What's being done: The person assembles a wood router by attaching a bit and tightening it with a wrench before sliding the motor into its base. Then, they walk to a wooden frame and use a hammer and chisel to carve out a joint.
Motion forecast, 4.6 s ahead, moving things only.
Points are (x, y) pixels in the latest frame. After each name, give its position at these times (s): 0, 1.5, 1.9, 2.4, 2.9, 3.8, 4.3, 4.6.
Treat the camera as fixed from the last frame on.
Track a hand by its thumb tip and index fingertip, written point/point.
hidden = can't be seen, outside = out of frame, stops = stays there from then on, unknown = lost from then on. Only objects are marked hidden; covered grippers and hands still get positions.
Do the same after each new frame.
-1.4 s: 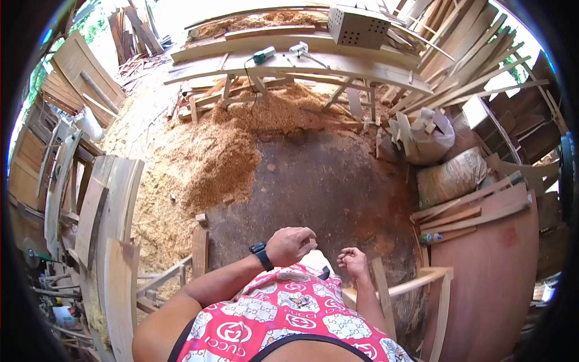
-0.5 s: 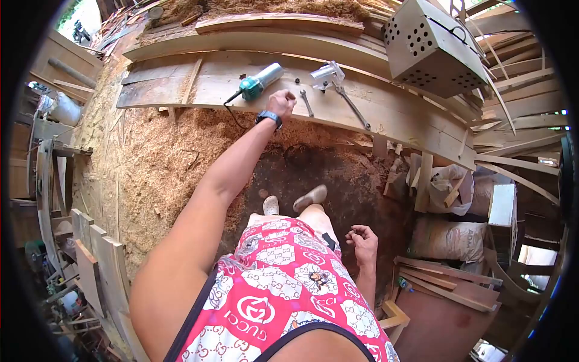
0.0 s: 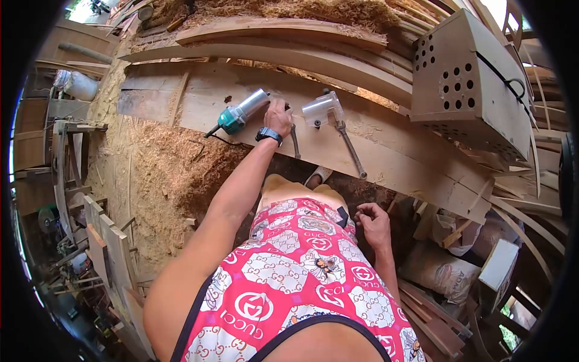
small dark router bit: hidden (325, 124) (326, 124) (325, 121) (338, 121) (348, 109) (351, 109) (354, 108)
left hand: (291, 110)/(287, 105) (314, 119)/(317, 122) (299, 103)/(312, 108) (308, 104)/(320, 98) (324, 106)/(335, 96) (337, 111)/(347, 88) (350, 116)/(351, 107) (352, 115)/(355, 99)
right hand: (361, 213)/(359, 208) (312, 128)/(323, 117) (318, 126)/(323, 116) (314, 122)/(321, 113) (328, 122)/(337, 114) (342, 118)/(352, 105) (345, 117)/(355, 106) (347, 117)/(357, 106)

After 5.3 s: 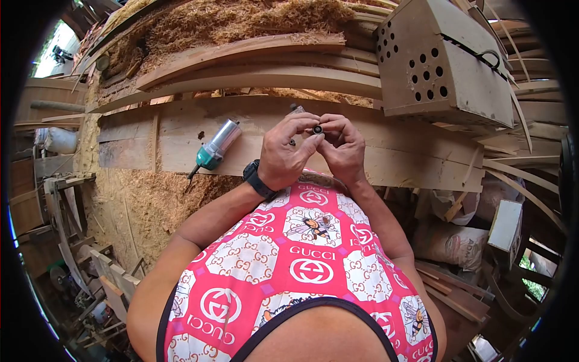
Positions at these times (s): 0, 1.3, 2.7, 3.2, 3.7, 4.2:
teal and silver router motor: (218, 145) (218, 145) (291, 142) (295, 146) stops
small dark router bit: (318, 129) (296, 151) (308, 128) stops
small dark collet nut: hidden (288, 152) (302, 133) hidden hidden hidden
left hand: (317, 137)/(318, 121) (284, 152)/(287, 152) (305, 152)/(297, 130) (307, 155)/(302, 130) stops
right hand: (313, 139)/(321, 127) (294, 155)/(290, 145) (305, 132)/(307, 125) stops

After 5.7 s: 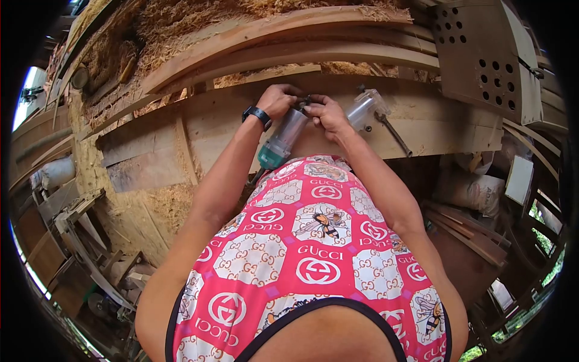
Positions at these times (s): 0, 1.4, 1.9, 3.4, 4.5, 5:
teal and silver router motor: (283, 138) (284, 140) (285, 140) (285, 143) (296, 120) (293, 121)
left hand: (295, 98)/(297, 94) (293, 100)/(298, 93) (292, 102)/(297, 93) (294, 107)/(296, 91) (297, 112)/(296, 93) (302, 124)/(288, 98)
right hand: (307, 108)/(309, 98) (306, 106)/(310, 98) (303, 104)/(309, 98) (326, 90)/(315, 100) (336, 87)/(321, 97) (350, 155)/(351, 150)

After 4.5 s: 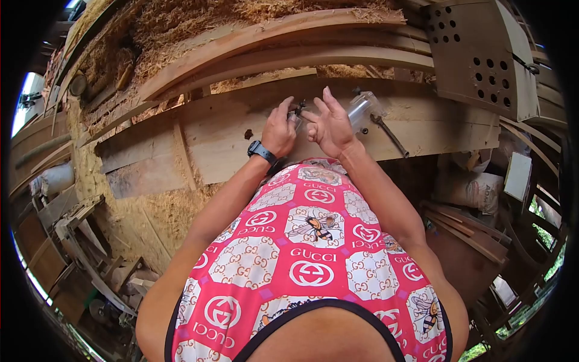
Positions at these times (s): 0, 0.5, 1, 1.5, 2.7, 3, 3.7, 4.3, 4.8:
teal and silver router motor: (291, 124) (289, 125) (293, 129) (295, 131) (293, 134) (296, 137) stops
small dark router bit: (302, 105) (300, 103) (309, 111) (312, 112) (308, 120) stops
small dark collet nut: (298, 111) (295, 111) (302, 118) (305, 119) hidden hidden (302, 124) stops
short metal wrench: hidden (336, 147) (330, 136) (320, 120) (283, 113) (281, 112) stops
left hand: (292, 116)/(291, 98) (298, 128)/(283, 103) (298, 142)/(289, 114) (302, 143)/(291, 114) (301, 142)/(290, 116) (303, 144)/(296, 118) stops
right hand: (330, 90)/(316, 101) (346, 157)/(348, 152) (337, 139)/(338, 136) (324, 124)/(326, 121) (259, 106)/(280, 105) (264, 104)/(282, 103) (311, 126)/(312, 132) (313, 127)/(302, 126) (317, 130)/(314, 135)

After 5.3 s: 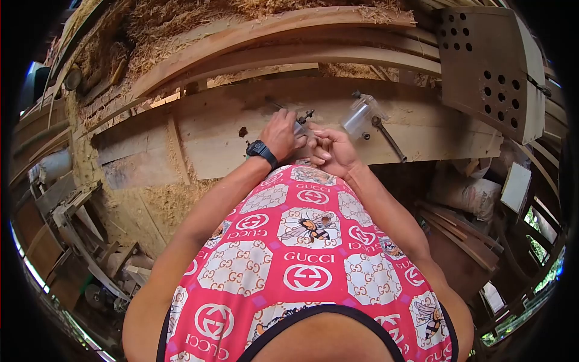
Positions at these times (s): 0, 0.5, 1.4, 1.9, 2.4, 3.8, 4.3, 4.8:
teal and silver router motor: (297, 130) (297, 130) (295, 129) (297, 130) (296, 130) (255, 156) (297, 128) (296, 129)
long metal wrench: (389, 138) (389, 138) (407, 143) (319, 133) (313, 131) hidden (291, 116) (309, 124)
right hand: (319, 130)/(313, 132) (327, 137)/(314, 129) (398, 156)/(398, 144) (330, 145)/(320, 128) (320, 143)/(312, 123) (263, 95)/(275, 107) (301, 111)/(302, 108) (327, 127)/(324, 127)

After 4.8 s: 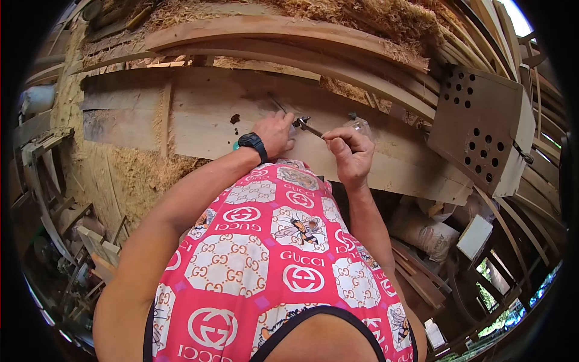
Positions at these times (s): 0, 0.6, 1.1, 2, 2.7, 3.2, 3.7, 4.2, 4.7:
teal and silver router motor: (290, 132) (291, 132) (291, 132) (244, 146) (252, 150) (254, 153) stops
small dark router bit: (306, 119) (306, 119) (305, 120) (307, 121) (317, 126) stops
long metal wrench: (315, 131) (313, 142) (312, 145) (304, 133) (312, 136) stops
left hand: (290, 141)/(287, 121) (291, 142)/(287, 122) (291, 142)/(288, 122) (292, 142)/(292, 123) (301, 144)/(300, 128) (301, 146)/(302, 131) unknown
right hand: (331, 139)/(327, 138) (329, 174)/(327, 157) (324, 170)/(329, 153) (323, 169)/(314, 139) (328, 172)/(323, 143) (328, 175)/(324, 142) (330, 172)/(323, 139) (326, 170)/(322, 141) (326, 170)/(321, 142)

